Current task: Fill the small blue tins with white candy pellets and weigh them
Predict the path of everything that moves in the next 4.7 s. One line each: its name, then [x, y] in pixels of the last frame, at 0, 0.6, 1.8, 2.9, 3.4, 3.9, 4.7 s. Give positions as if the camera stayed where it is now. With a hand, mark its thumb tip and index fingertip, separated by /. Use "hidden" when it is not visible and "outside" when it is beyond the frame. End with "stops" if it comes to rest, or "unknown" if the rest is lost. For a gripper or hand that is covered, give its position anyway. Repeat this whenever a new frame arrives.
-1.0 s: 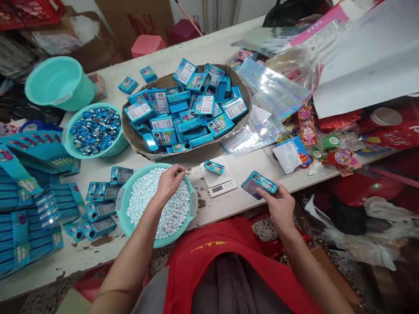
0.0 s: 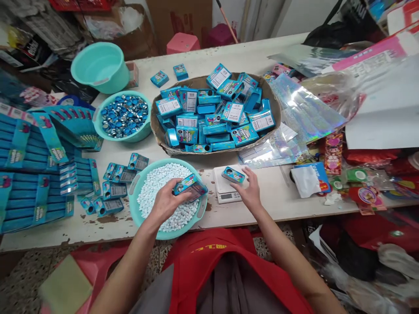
small blue tin: [189, 186] [199, 194] [185, 205] [253, 196] [234, 178] [234, 178] [227, 177]
small blue tin: [234, 176] [232, 177] [232, 177] [209, 170] [113, 198] [119, 192] [119, 192]
left hand: [192, 191]/[188, 182] [176, 173]/[187, 177] [169, 191]/[169, 187] [203, 173]/[202, 171] [114, 201]/[113, 203] [154, 188]/[155, 191] [194, 182]/[195, 184]
right hand: [232, 182]/[240, 171] [200, 203]/[207, 192] [185, 220]/[193, 206] [245, 199]/[256, 193] [231, 186]/[241, 174] [258, 189]/[257, 188] [226, 181]/[231, 174]

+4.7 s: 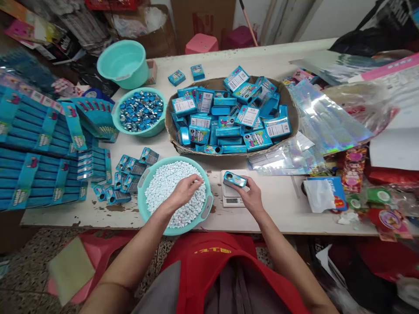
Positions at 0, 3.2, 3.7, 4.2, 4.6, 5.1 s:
left hand: [201, 182]/[203, 184] [172, 188]/[167, 182] [184, 186]/[179, 183] [163, 180]/[167, 184] [147, 175]/[154, 178] [149, 171]/[151, 175]

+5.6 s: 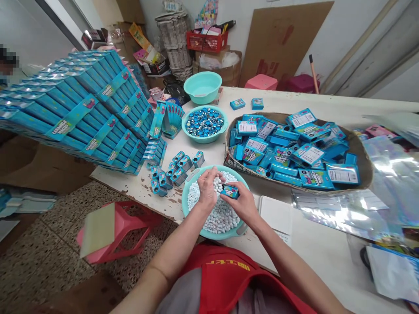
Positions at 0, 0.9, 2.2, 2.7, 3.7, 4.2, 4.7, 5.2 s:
small blue tin: [229, 192] [226, 192] [241, 195] [228, 196] [230, 192] [232, 189] [233, 193] [230, 193]
left hand: [217, 167]/[218, 176] [217, 168]/[221, 170] [219, 176]/[217, 182] [216, 166]/[215, 174] [223, 165]/[220, 169] [220, 161]/[218, 168] [224, 162]/[220, 168] [220, 162]/[217, 169]
right hand: [220, 195]/[224, 188] [218, 195]/[223, 187] [234, 198]/[240, 190] [221, 196]/[226, 189] [224, 193]/[229, 186] stops

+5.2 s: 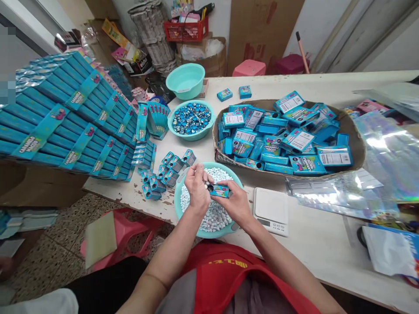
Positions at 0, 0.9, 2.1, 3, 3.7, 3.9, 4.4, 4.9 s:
small blue tin: [219, 191] [279, 202] stops
small blue tin: hidden hidden [235, 205] [219, 195] [219, 191] stops
left hand: [202, 162]/[201, 169] [253, 161]/[254, 158] [207, 182]/[204, 177] [204, 168]/[203, 173] [205, 163]/[205, 171] [207, 164]/[206, 171] [210, 163]/[209, 168] [209, 161]/[211, 165]
right hand: [214, 194]/[216, 185] [276, 200]/[283, 196] [229, 215]/[232, 199] [215, 198]/[218, 189] [215, 196]/[217, 185] [216, 195]/[218, 185] stops

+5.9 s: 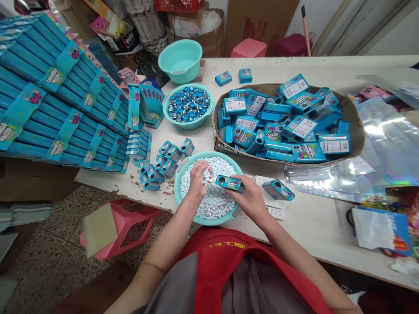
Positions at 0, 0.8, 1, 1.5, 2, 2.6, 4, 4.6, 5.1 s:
small blue tin: [278, 190] [278, 190] [278, 190] [278, 190] [278, 190] [278, 190] [277, 188] [166, 172] [168, 174]
small blue tin: [229, 183] [221, 180] [219, 181] [219, 182] [230, 191] [308, 225] [322, 225] [276, 190] [275, 187]
left hand: [210, 163]/[207, 167] [204, 150]/[206, 164] [202, 150]/[206, 164] [202, 149]/[204, 164] [208, 169]/[209, 170] [267, 175]/[261, 177] [269, 186]/[269, 184] [164, 175]/[163, 177] unknown
right hand: [226, 187]/[229, 178] [215, 185]/[218, 175] [215, 186]/[218, 175] [215, 187]/[218, 174] [226, 199]/[231, 185] [306, 227]/[311, 220] [319, 227]/[328, 222] [276, 193]/[286, 187] [305, 208]/[306, 207]

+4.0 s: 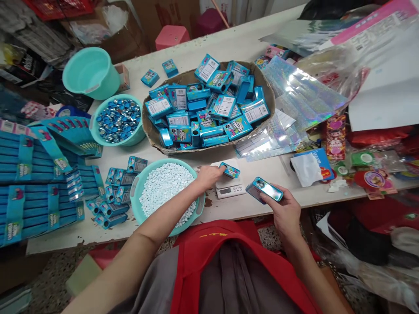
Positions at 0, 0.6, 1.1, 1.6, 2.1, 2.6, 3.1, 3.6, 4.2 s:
small blue tin: [230, 170] [113, 207] [121, 206] stops
small blue tin: [264, 190] [227, 174] stops
left hand: [221, 173]/[222, 170] [110, 213]/[111, 215] unknown
right hand: [261, 194]/[269, 185] [226, 178]/[235, 167] [252, 180]/[255, 177] [253, 184]/[256, 181] [223, 176]/[229, 167] [224, 177]/[224, 169] [234, 166]/[235, 157] [213, 151]/[210, 139] [210, 143]/[209, 132]

